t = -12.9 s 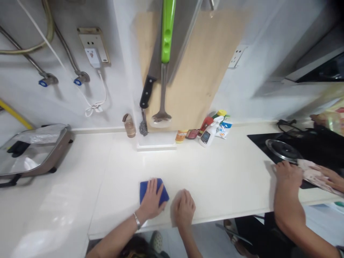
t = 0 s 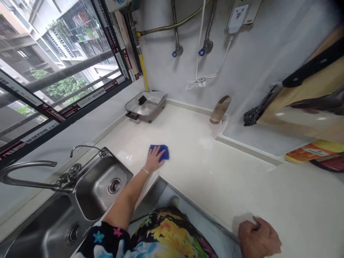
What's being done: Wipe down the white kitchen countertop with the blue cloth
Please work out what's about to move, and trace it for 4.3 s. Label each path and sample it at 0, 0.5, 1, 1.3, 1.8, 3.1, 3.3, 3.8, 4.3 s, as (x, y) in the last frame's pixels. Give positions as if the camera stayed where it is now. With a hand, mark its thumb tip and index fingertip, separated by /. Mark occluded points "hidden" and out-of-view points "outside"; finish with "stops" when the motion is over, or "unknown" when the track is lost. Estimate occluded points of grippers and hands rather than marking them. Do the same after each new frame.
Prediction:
blue cloth: (159, 153) (139, 182) (157, 165) (186, 168) (234, 180) (175, 166) (179, 175) (179, 187) (153, 184)
left hand: (164, 161)/(165, 151) (143, 192)/(145, 179) (160, 175)/(164, 165) (185, 182)/(194, 174) (230, 194)/(245, 192) (166, 158)/(174, 160) (170, 167)/(178, 169) (173, 182)/(173, 178) (131, 189)/(133, 184)
right hand: (253, 227)/(254, 220) (249, 228)/(252, 221) (244, 223)/(251, 215) (249, 221)/(252, 213) (257, 219)/(256, 212) (219, 195)/(217, 191) (195, 185)/(195, 177) (186, 187)/(185, 178) (165, 172)/(162, 172)

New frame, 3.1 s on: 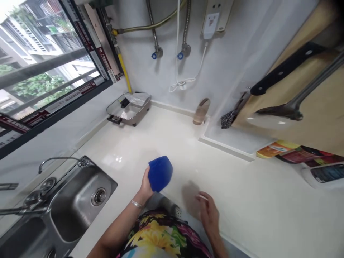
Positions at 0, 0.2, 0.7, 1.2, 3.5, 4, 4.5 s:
blue cloth: (160, 173) (165, 183) (164, 198) (132, 198) (61, 208) (37, 195) (71, 179)
left hand: (150, 166)/(158, 166) (155, 175)/(163, 176) (157, 192)/(157, 187) (114, 203)/(116, 198) (25, 226)/(42, 220) (39, 206)/(43, 212) (32, 214)/(49, 217)
right hand: (202, 199)/(201, 194) (179, 193)/(179, 183) (171, 196)/(170, 185) (149, 182)/(147, 181) (73, 214)/(57, 220) (47, 191)/(45, 195) (75, 170)/(80, 176)

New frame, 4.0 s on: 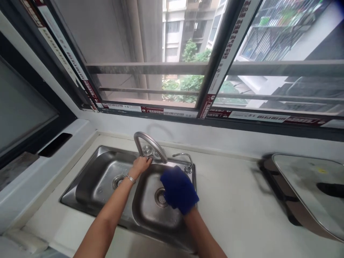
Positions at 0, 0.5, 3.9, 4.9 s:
blue cloth: (179, 189) (196, 197) (192, 184) (152, 175)
left hand: (152, 159)/(149, 163) (148, 162)/(148, 172) (159, 140)/(157, 143) (145, 183)/(149, 182)
right hand: (175, 176)/(170, 176) (200, 183)/(192, 185) (154, 183)/(152, 181) (166, 176)/(167, 172)

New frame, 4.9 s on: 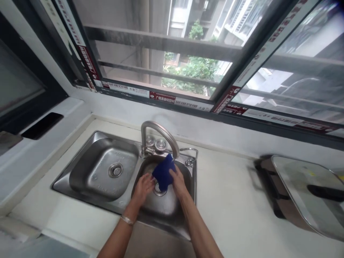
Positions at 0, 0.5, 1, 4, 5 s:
blue cloth: (164, 172) (162, 183) (165, 181) (169, 187) (168, 178)
right hand: (170, 169)/(169, 165) (168, 176)/(166, 177) (165, 181)/(166, 172) unknown

